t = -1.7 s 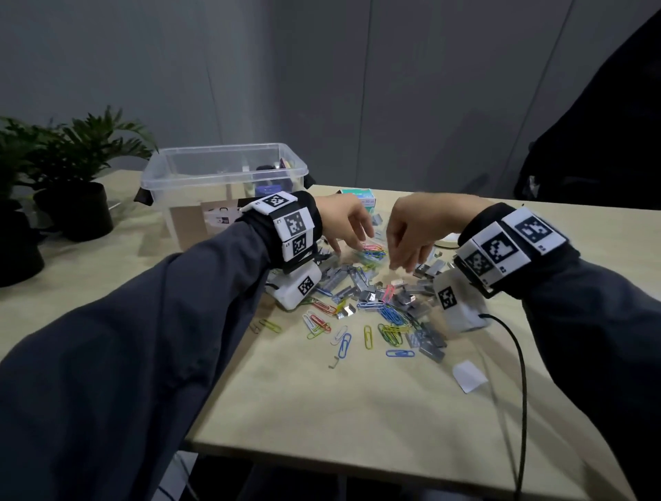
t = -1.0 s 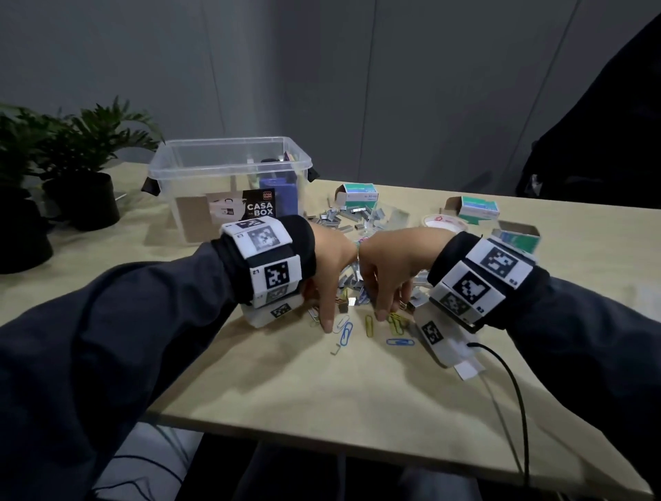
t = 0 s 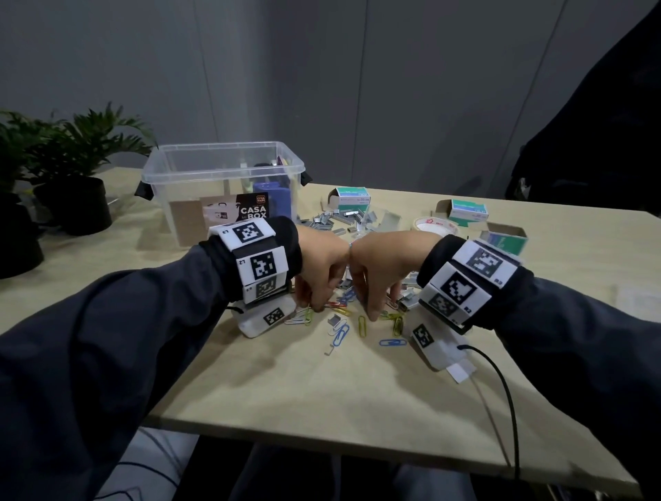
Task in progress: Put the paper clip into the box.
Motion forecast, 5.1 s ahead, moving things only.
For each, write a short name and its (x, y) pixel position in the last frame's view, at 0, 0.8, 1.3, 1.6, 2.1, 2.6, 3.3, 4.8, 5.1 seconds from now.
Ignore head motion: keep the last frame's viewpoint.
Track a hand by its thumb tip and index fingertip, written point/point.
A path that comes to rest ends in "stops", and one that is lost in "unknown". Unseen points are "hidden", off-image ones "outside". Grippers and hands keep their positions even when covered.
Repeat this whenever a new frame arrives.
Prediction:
red paper clips: (328, 305) (375, 219) (356, 246) (356, 246) (356, 246) (356, 246) hidden hidden hidden
yellow-green paper clip: (388, 315) (389, 225) (373, 227) hidden hidden hidden hidden hidden hidden
bunch of blue paper clips: hidden (356, 294) (356, 294) (356, 294) (356, 294) (356, 294) (352, 296) (352, 246) (346, 248)
left hand: (314, 306)/(320, 301) (364, 228)/(365, 222) (341, 238)/(353, 237) (335, 235)/(348, 239) (330, 228)/(338, 229) (336, 227)/(338, 230) (333, 225)/(333, 230) (328, 226)/(326, 232) (334, 229)/(332, 236)
right hand: (372, 315)/(366, 303) (398, 222)/(392, 223) (380, 218)/(375, 216) (376, 236)/(353, 244) (355, 269)/(376, 259) (380, 277)/(379, 273) (361, 298)/(368, 287) (365, 228)/(355, 237) (363, 241)/(355, 241)

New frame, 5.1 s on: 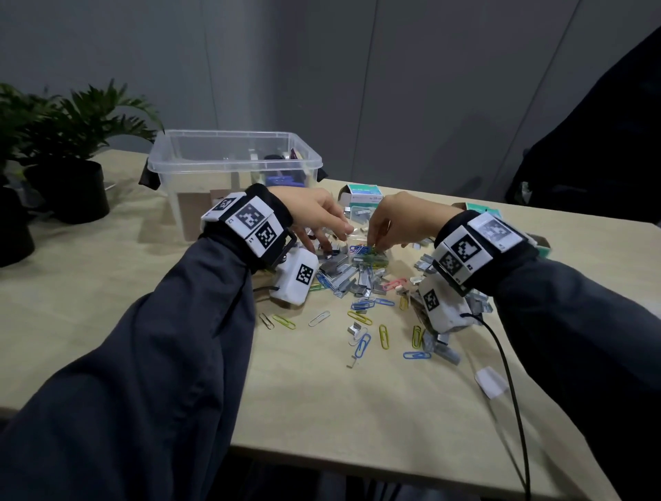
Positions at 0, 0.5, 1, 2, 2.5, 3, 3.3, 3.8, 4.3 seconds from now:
blue paper clip: (362, 346) (362, 346) (370, 332) (376, 330) stops
yellow paper clip: (359, 317) (359, 317) (358, 320) (357, 327) (348, 287) (373, 226) hidden hidden hidden
left hand: (353, 230)/(348, 237) (361, 256)/(347, 265) (365, 344)/(349, 314) (344, 319)/(352, 319) (337, 280)/(342, 277) (366, 229)/(368, 227) (370, 250)/(372, 238) (361, 248)/(356, 239) (357, 249)/(358, 243)
right hand: (379, 244)/(370, 243) (407, 274)/(403, 266) (391, 287)/(396, 282) (386, 246)/(378, 246) (410, 289)/(416, 282) (399, 328)/(404, 317) (414, 317)/(411, 315) (402, 234)/(399, 235) (380, 270)/(373, 263)

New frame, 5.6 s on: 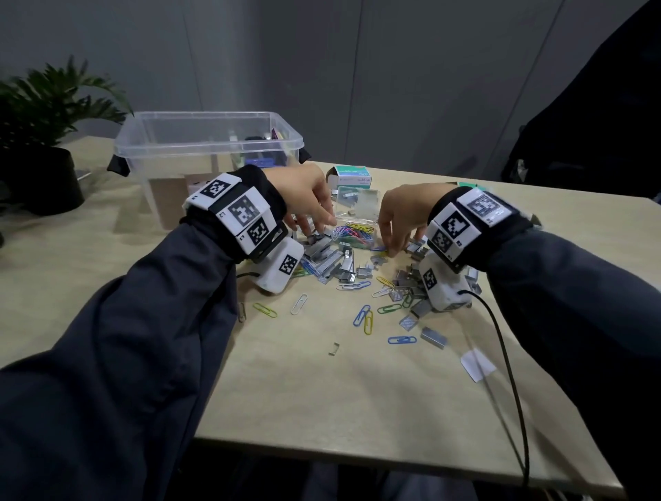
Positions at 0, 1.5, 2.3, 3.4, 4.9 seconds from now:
left hand: (337, 221)/(329, 222) (331, 231)/(349, 234) (345, 245)/(343, 250) (338, 261)/(338, 262) (279, 230)/(280, 230)
right hand: (391, 255)/(390, 246) (363, 232)/(358, 230) (379, 278)/(382, 271) (397, 261)/(402, 259) (340, 234)/(334, 227)

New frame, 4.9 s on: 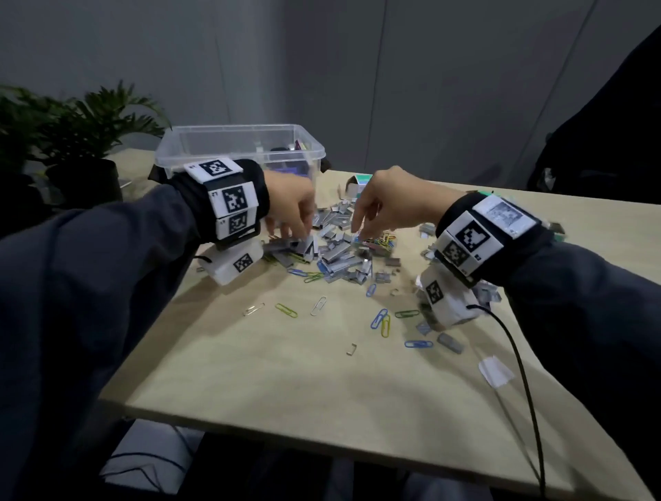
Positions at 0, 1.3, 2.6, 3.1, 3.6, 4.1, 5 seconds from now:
red paper clip: hidden hidden (271, 236) (331, 196) (350, 204) (387, 219) (371, 233)
left hand: (300, 235)/(301, 236) (265, 267)/(268, 258) (271, 232)/(267, 225) (327, 206)/(320, 201) (346, 211)/(341, 206) (377, 222)/(377, 218) (354, 226)/(361, 224)
right hand: (359, 240)/(353, 233) (314, 253)/(306, 249) (336, 239)/(332, 237) (387, 213)/(390, 214) (383, 218)/(392, 219) (426, 172)/(429, 179) (392, 233)/(385, 237)

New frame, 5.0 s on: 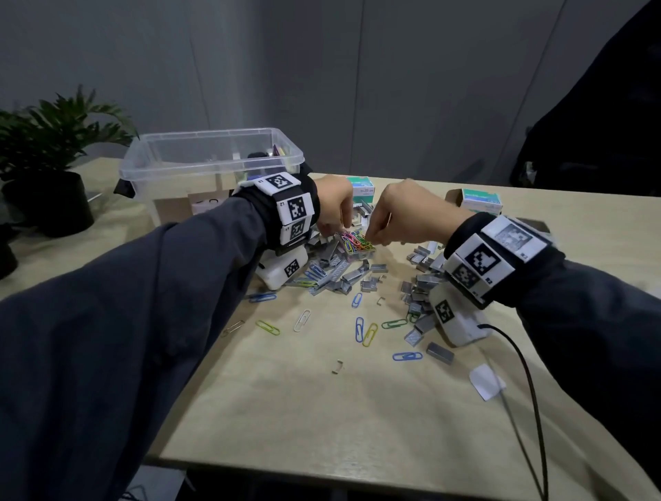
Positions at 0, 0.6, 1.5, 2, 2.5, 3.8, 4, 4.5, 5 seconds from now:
left hand: (339, 231)/(345, 229) (293, 217)/(304, 216) (268, 248)/(259, 236) (265, 248)/(262, 246) (287, 211)/(285, 211) (358, 227)/(368, 222) (341, 226)/(347, 225) (343, 229)/(346, 229) (303, 288)/(305, 273)
right hand: (377, 239)/(370, 243) (363, 223)/(345, 230) (318, 271)/(322, 270) (317, 254)/(319, 255) (366, 223)/(370, 220) (417, 192)/(412, 190) (390, 221)/(384, 223) (379, 249)/(368, 256) (361, 305)/(348, 296)

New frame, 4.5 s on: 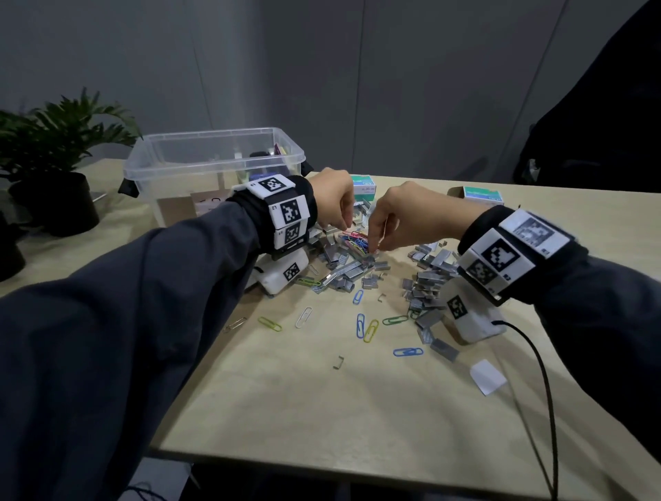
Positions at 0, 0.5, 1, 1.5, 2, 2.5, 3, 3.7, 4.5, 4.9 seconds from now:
blue paper clip: (360, 325) (360, 325) (360, 325) (365, 328) (394, 315) (395, 319) (401, 324) hidden hidden hidden
yellow paper clip: (371, 331) (371, 331) (371, 331) (374, 328) (396, 324) (393, 325) (403, 334) hidden hidden hidden
blue paper clip: (408, 351) (408, 351) (408, 351) (408, 351) (408, 351) (408, 351) (408, 351) (406, 296) hidden hidden
blue paper clip: (358, 296) (358, 296) (362, 311) (367, 323) hidden hidden hidden hidden hidden hidden
left hand: (344, 228)/(347, 228) (305, 286)/(306, 271) (308, 277)/(304, 272) (310, 279)/(309, 276) (296, 278)/(297, 272) (308, 281)/(302, 272) (310, 277)/(309, 279) (328, 214)/(325, 218) (344, 211)/(341, 217) (351, 221)/(351, 221)
right hand: (379, 247)/(369, 254) (362, 303)/(349, 293) (372, 308)/(356, 310) (371, 337)/(363, 324) (403, 323)/(388, 312) (401, 331)/(399, 321) (412, 342)/(401, 331) (406, 293)/(407, 289) (379, 242)/(375, 236) (372, 247)/(379, 242)

